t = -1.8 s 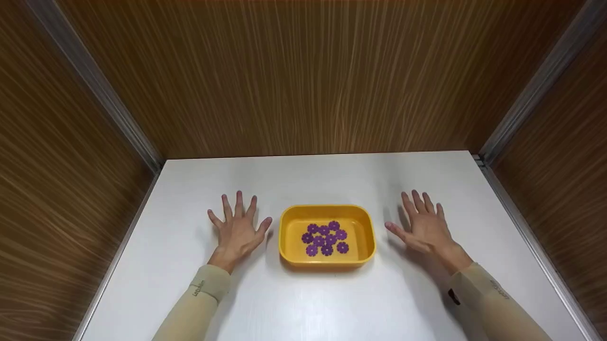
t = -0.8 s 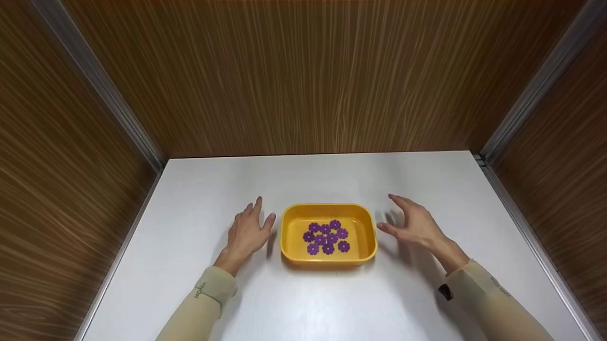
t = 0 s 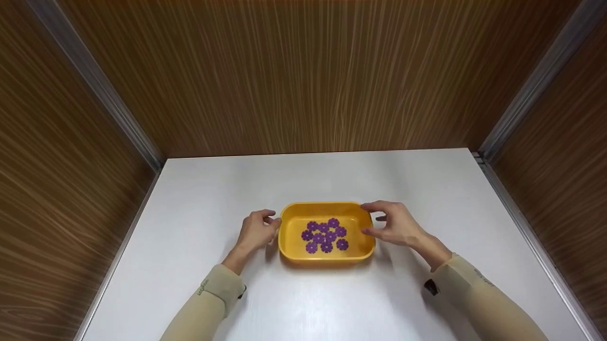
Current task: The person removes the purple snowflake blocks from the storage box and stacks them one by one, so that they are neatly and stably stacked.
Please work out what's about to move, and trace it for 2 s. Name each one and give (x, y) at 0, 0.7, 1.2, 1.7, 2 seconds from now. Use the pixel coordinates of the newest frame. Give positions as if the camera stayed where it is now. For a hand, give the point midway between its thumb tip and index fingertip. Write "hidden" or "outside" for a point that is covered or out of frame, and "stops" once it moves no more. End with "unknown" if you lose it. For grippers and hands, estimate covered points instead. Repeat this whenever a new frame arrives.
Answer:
right hand: (367, 216) (349, 229) (346, 240) stops

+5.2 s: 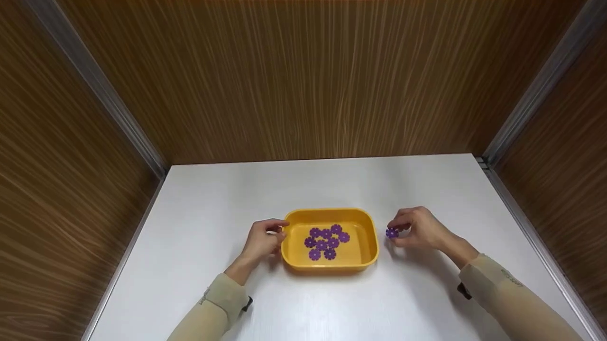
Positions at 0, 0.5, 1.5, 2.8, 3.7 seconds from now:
right hand: (395, 233) (400, 234) (399, 241) (381, 227) (357, 235)

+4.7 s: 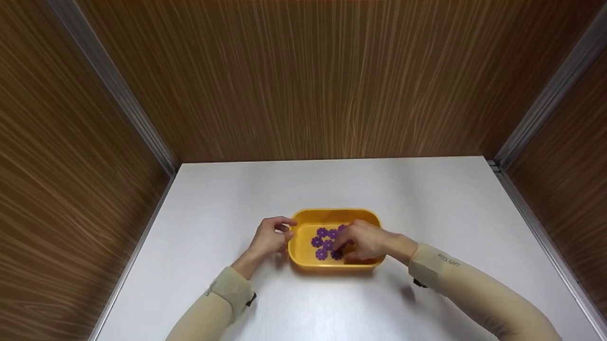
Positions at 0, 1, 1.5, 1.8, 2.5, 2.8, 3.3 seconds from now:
purple snowflake block: (337, 255) (337, 255) (338, 255) (338, 256) (337, 252) (341, 250) (352, 240)
right hand: (342, 253) (339, 254) (341, 255) (343, 257) (339, 252) (343, 249) (354, 241)

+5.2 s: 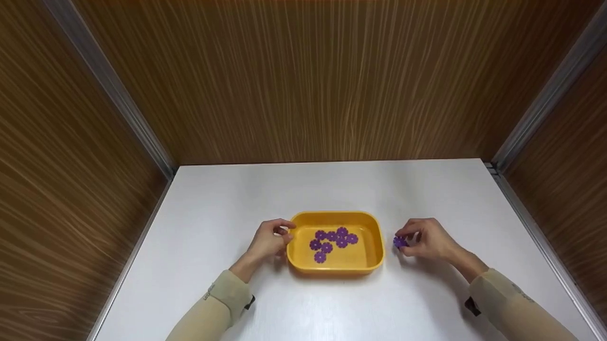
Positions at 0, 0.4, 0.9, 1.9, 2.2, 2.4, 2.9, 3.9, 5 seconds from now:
right hand: (403, 241) (407, 246) (407, 246) (406, 247) (408, 242) (408, 234) (387, 229) (360, 237) (354, 243)

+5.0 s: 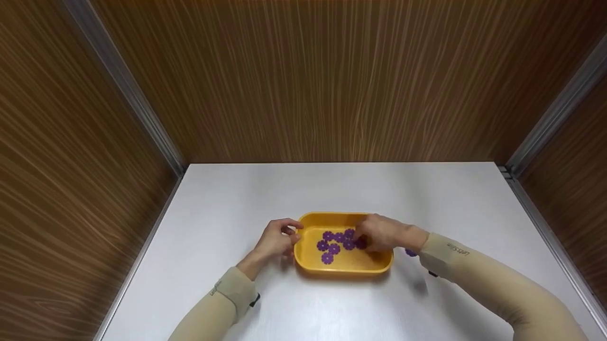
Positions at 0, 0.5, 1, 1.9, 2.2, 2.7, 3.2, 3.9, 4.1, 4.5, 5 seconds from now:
purple snowflake block: (360, 243) (360, 248) (360, 248) (359, 251) (359, 251) (358, 252) (357, 250) (372, 243) (375, 243) (386, 241) (397, 239)
right hand: (362, 245) (362, 248) (362, 249) (362, 252) (363, 254) (360, 252) (360, 250) (373, 243) (379, 243) (389, 242) (400, 240)

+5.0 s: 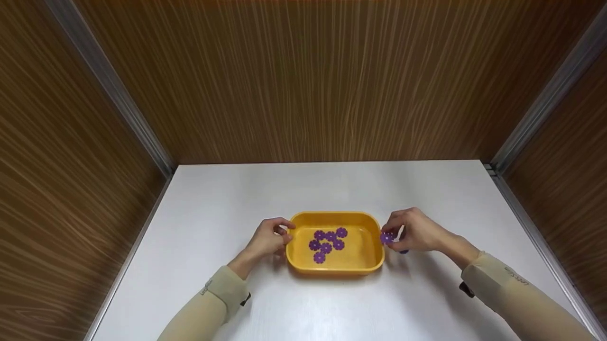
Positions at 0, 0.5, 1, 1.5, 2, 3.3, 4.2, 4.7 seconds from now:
purple snowflake block: (387, 238) (397, 238) (403, 243) (404, 246) (403, 247) (402, 248) (402, 248) hidden
right hand: (390, 238) (400, 238) (407, 242) (408, 247) (407, 248) (406, 248) (392, 233) (372, 233)

